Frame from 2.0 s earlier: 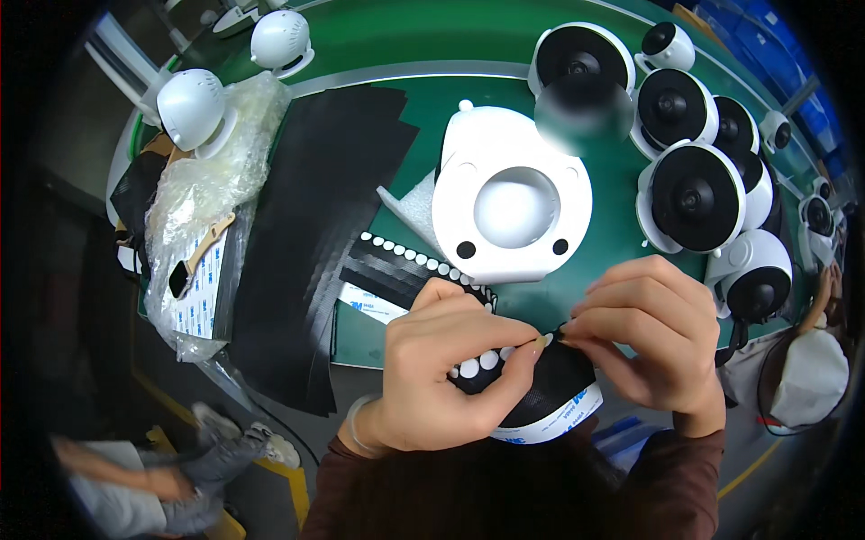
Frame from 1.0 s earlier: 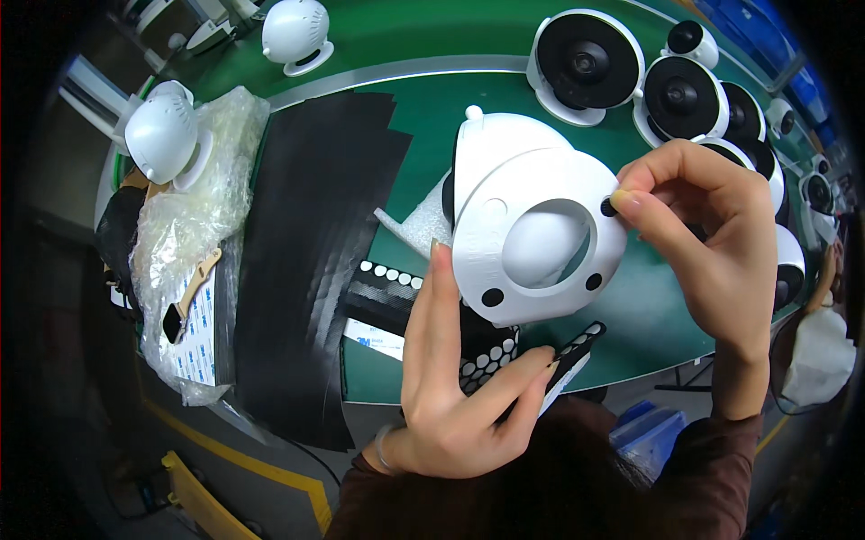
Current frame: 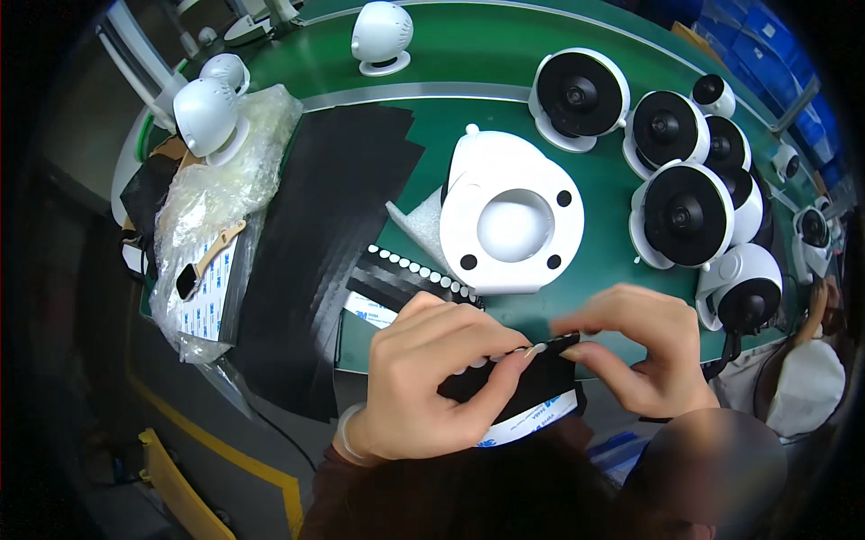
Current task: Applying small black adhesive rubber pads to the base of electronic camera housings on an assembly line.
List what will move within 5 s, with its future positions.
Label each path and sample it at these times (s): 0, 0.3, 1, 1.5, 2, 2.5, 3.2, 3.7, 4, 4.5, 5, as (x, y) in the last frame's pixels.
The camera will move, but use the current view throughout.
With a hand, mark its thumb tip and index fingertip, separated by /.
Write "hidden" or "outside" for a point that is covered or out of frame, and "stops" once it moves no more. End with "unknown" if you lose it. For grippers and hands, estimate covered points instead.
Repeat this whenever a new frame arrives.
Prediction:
white round camera housing with black face: (510, 213) (510, 213) (510, 213) (512, 211) (511, 208) (513, 210) (511, 84) (433, 29) (482, 34) (509, 36) (561, 37)
white round camera housing with black face: (224, 74) (224, 74) (224, 74) (224, 74) (224, 74) (224, 74) (224, 74) (224, 74) (224, 74) (224, 74) (375, 7)
black adhesive rubber pad sheet: (520, 386) (540, 388) (534, 392) (490, 343) (480, 328) (481, 341) (461, 335) (465, 341) (468, 346) (463, 347) (473, 336)
left hand: (505, 355)/(514, 344) (523, 350)/(527, 343) (518, 356)/(523, 349) (508, 329)/(505, 319) (506, 326)/(497, 321) (500, 328)/(490, 322) (454, 315)/(451, 311) (477, 327)/(477, 318) (478, 329)/(477, 320) (480, 340)/(481, 332) (482, 332)/(483, 325)
right hand: (568, 352)/(565, 331) (581, 347)/(583, 327) (589, 344)/(595, 335) (529, 182)/(536, 172) (523, 198)/(530, 190) (490, 185)/(503, 150) (467, 22)/(471, 33) (466, 60)/(461, 60) (492, 82)/(492, 81) (505, 41)/(495, 1) (390, 58)/outside

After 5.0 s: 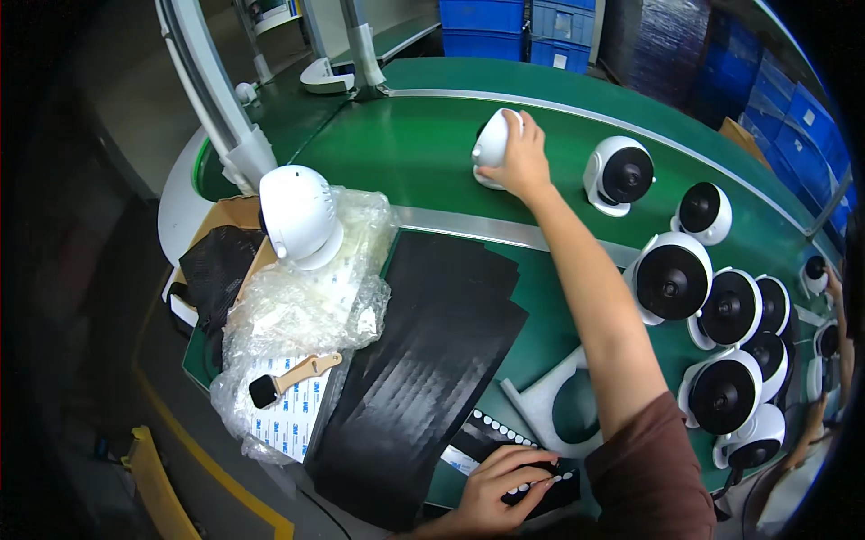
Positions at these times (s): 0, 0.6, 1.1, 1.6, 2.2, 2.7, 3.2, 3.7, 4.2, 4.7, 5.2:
white round camera housing with black face: (497, 148) (600, 394) (601, 431) stops
black adhesive rubber pad sheet: (538, 483) (539, 481) (542, 519) (585, 469) (551, 498) (568, 518) (592, 517) (610, 522) (607, 513) (609, 508) (612, 525)
left hand: (545, 480)/(548, 476) (545, 464)/(546, 458) (543, 501)/(545, 496) (537, 489)/(547, 448) (486, 500)/(508, 484) (513, 537)/(522, 510) (516, 521)/(528, 506) outside/(612, 496) (564, 522)/(603, 491) (576, 525)/(592, 501) (546, 538)/(580, 520)
right hand: (478, 176)/(501, 111) (588, 317)/(578, 314) (655, 397)/(657, 378) (675, 471)/(681, 463) (547, 504)/(566, 468) (601, 521)/(620, 484) (665, 493)/(668, 470) (662, 521)/(657, 491) (635, 517)/(631, 497) (613, 522)/(621, 493) (619, 533)/(634, 512)

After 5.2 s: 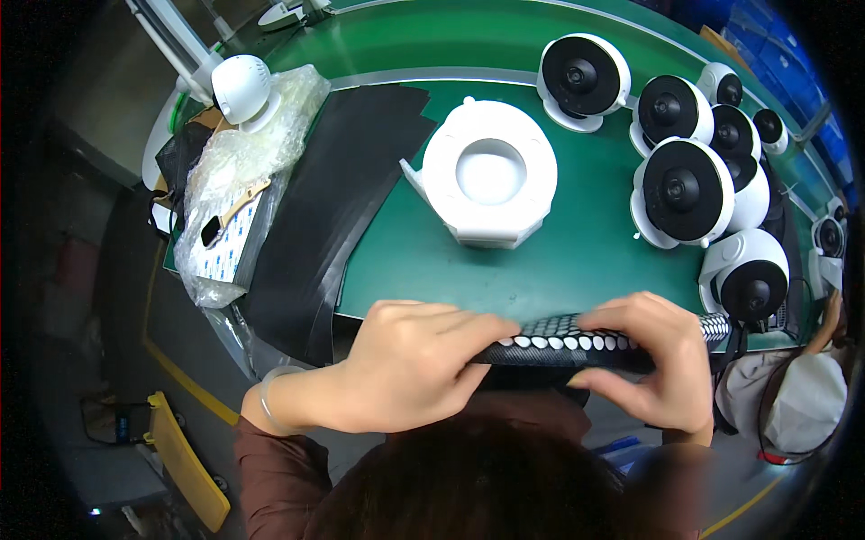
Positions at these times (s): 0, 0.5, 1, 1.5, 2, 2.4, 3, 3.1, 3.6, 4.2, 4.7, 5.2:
black adhesive rubber pad sheet: (561, 348) (539, 361) (522, 390) (513, 316) (476, 330) (467, 332) (518, 280) (522, 286) (541, 289) (541, 290) (478, 311) (497, 270)
left hand: (472, 363)/(508, 329) (466, 380)/(476, 335) (454, 362)/(489, 338) (443, 313)/(463, 278) (430, 326)/(432, 307) (434, 322)/(431, 310) (395, 275)/(416, 268) (402, 282)/(425, 282) (436, 293)/(458, 293) (423, 300)/(437, 290) (444, 300)/(441, 287) (437, 255)/(429, 249)
right hand: (576, 369)/(591, 331) (588, 363)/(593, 339) (558, 368)/(564, 355) (478, 320)/(460, 290) (465, 320)/(452, 293) (467, 327)/(464, 315) (586, 156)/(585, 154) (576, 154)/(576, 153) (564, 155)/(573, 158) (563, 219)/(566, 161) (499, 310)/(485, 278) (518, 164)/(525, 154)

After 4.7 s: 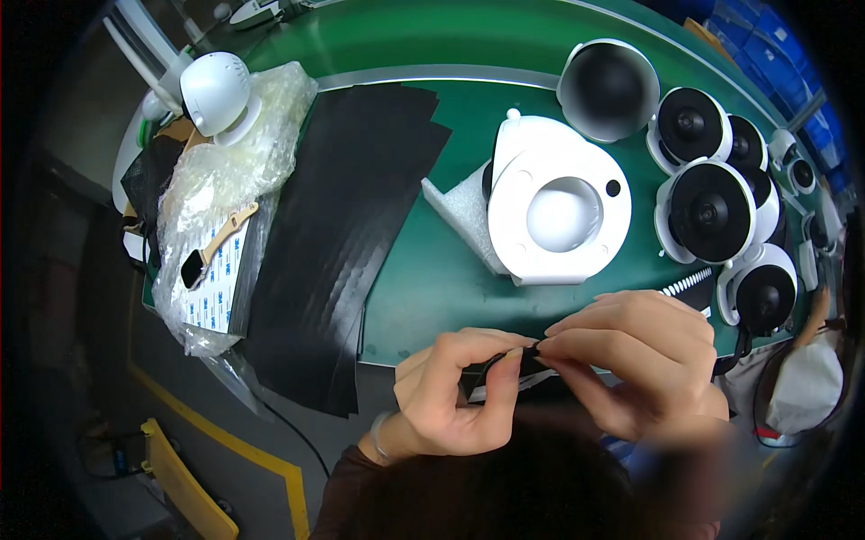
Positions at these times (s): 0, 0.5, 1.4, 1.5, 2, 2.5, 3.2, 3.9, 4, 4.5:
black adhesive rubber pad sheet: (547, 367) (561, 318) (554, 323) (553, 321) (517, 347) (521, 359) (510, 367) (503, 368) (509, 343) (525, 342)
left hand: (504, 354)/(502, 341) (489, 301)/(481, 295) (506, 315)/(497, 314) (504, 314)/(497, 312) (474, 341)/(470, 317) (479, 346)/(481, 331) (470, 351)/(471, 338) (466, 344)/(467, 331) (449, 330)/(452, 319) (479, 332)/(494, 324)
right hand: (567, 361)/(562, 337) (603, 210)/(607, 197) (551, 175)/(559, 162) (553, 153)/(555, 113) (551, 337)/(541, 324) (539, 349)/(538, 331) (530, 355)/(532, 344) (533, 354)/(531, 347) (552, 357)/(553, 355) (558, 247)/(554, 240)

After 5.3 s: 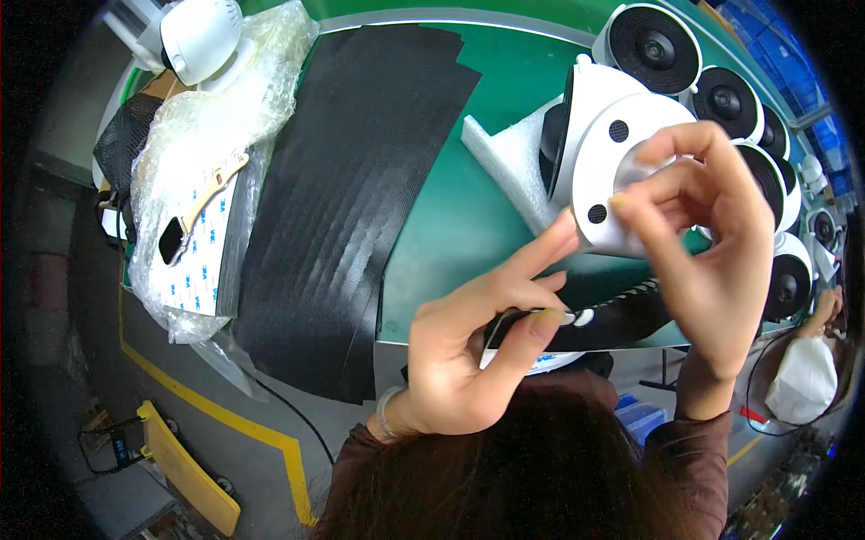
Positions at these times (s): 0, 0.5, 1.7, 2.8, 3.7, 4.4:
white round camera housing with black face: (622, 159) (633, 162) (645, 169) (613, 160) outside (698, 20)
black adhesive rubber pad sheet: (608, 324) (588, 341) (631, 320) (618, 311) (598, 295) (582, 288)
left hand: (554, 319)/(563, 313) (554, 341)/(559, 302) (532, 325)/(560, 308) (528, 317)/(550, 295) (511, 299)/(521, 278) (499, 276)/(509, 263)
right hand: (630, 198)/(644, 161) (605, 335)/(611, 314) (688, 228)/(686, 221) (641, 204)/(593, 161) (522, 16)/(521, 19) (298, 42)/outside

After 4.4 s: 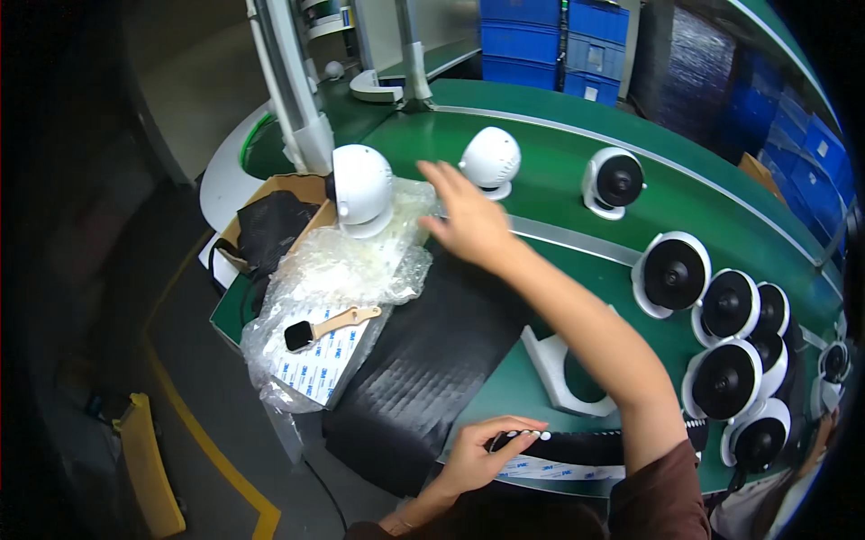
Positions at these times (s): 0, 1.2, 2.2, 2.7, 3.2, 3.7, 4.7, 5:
white round camera housing with black face: (362, 189) (607, 367) (621, 374) stops
black adhesive rubber pad sheet: (584, 452) (623, 457) (606, 486) (599, 478) (595, 464) (593, 465) (602, 466) (584, 475)
left hand: (530, 437)/(539, 429) (566, 444)/(574, 430) (578, 483)/(586, 473) (566, 470)/(570, 463) (573, 468)/(577, 459) (574, 463)/(575, 457) (561, 476)/(568, 463) (549, 476)/(558, 462)
right hand: (430, 222)/(431, 164) (616, 302)/(616, 318) (617, 483)/(623, 472) (624, 477)/(625, 473) (614, 417)/(613, 410) (614, 417)/(613, 412) (637, 424)/(644, 398) (592, 476)/(600, 458)

